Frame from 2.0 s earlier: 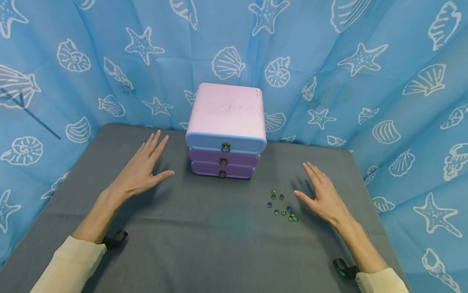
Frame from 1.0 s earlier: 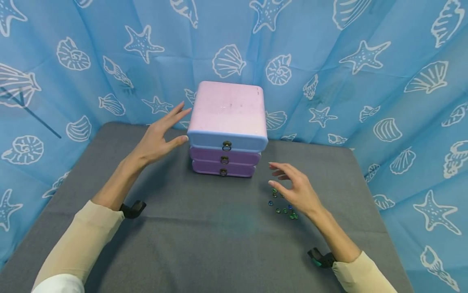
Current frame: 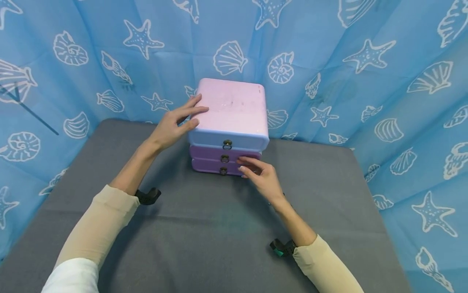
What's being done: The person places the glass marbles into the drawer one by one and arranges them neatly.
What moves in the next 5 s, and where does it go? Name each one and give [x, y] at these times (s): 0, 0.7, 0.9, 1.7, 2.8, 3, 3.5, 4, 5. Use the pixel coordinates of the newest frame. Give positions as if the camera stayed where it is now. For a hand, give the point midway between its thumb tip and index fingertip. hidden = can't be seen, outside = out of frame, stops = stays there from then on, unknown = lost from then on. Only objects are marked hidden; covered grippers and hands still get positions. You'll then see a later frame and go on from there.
purple plastic drawer with ring pull: [225, 155] [225, 155] [225, 155] [225, 155] [225, 160] [225, 161] [226, 165] [225, 167] [226, 172]
right hand: [245, 163] [232, 164] [231, 163] [226, 162] [226, 172] [226, 176] [226, 182] [225, 188] [226, 202]

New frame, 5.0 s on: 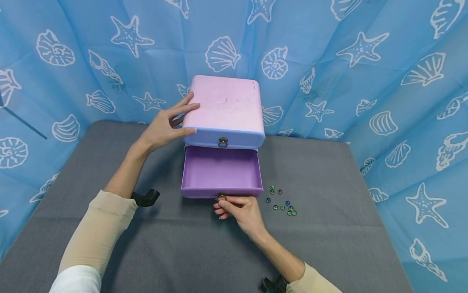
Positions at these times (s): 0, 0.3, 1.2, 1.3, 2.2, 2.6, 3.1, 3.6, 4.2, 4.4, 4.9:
right hand: [223, 201] [223, 204] [220, 210] [220, 210] [220, 209] [221, 209] [224, 212] [234, 214] [257, 213] [266, 212] [286, 207]

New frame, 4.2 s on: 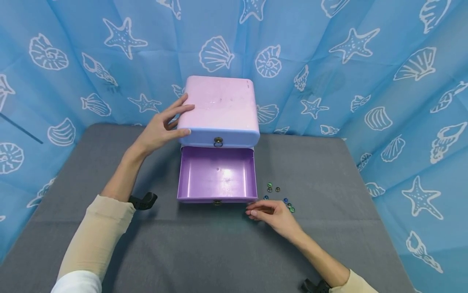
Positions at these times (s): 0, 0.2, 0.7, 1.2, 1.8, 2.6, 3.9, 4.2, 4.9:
green glass marble: [292, 210] [292, 210] [292, 210] [292, 210] [292, 210] [295, 210] [285, 190] [276, 179] [255, 165]
right hand: [254, 212] [263, 210] [283, 204] [297, 201] [301, 206] [298, 209] [290, 190] [280, 179] [259, 166]

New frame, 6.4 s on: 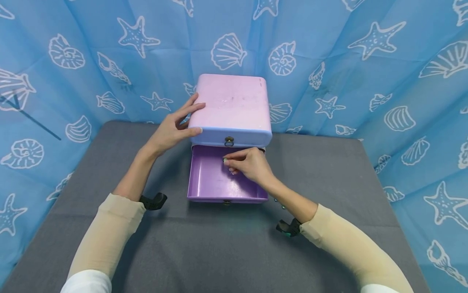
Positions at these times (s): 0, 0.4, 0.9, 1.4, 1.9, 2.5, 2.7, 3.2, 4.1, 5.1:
green glass marble: [225, 160] [220, 164] [219, 166] [218, 167] [207, 196] stops
right hand: [229, 161] [224, 165] [224, 166] [224, 165] [224, 168] [236, 166] [241, 167] [263, 168] [292, 178] [306, 196]

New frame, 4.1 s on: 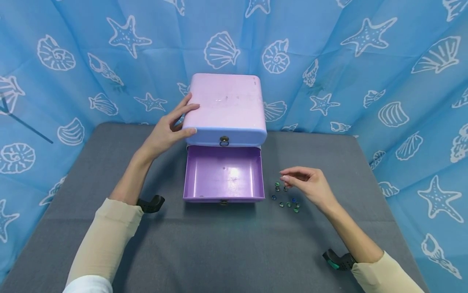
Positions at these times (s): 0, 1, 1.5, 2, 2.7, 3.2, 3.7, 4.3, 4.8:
green glass marble: [298, 206] [298, 206] [298, 206] [298, 206] [296, 205] [297, 199] [293, 191] [285, 179] [275, 172]
right hand: [288, 177] [302, 194] [305, 202] [302, 205] [300, 204] [304, 199] [297, 191] [290, 178] [280, 172]

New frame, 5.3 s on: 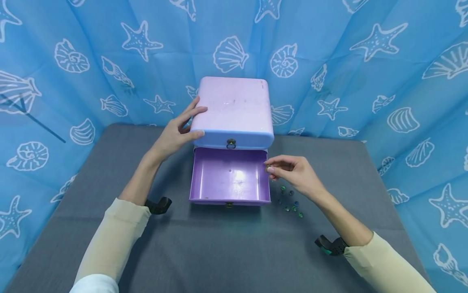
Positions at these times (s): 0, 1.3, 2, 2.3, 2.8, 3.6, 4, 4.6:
green glass marble: [267, 166] [232, 160] [224, 163] [222, 166] [221, 166] [221, 167] [217, 193] [217, 193]
right hand: [272, 168] [237, 162] [229, 164] [226, 166] [225, 165] [225, 166] [227, 166] [242, 161]

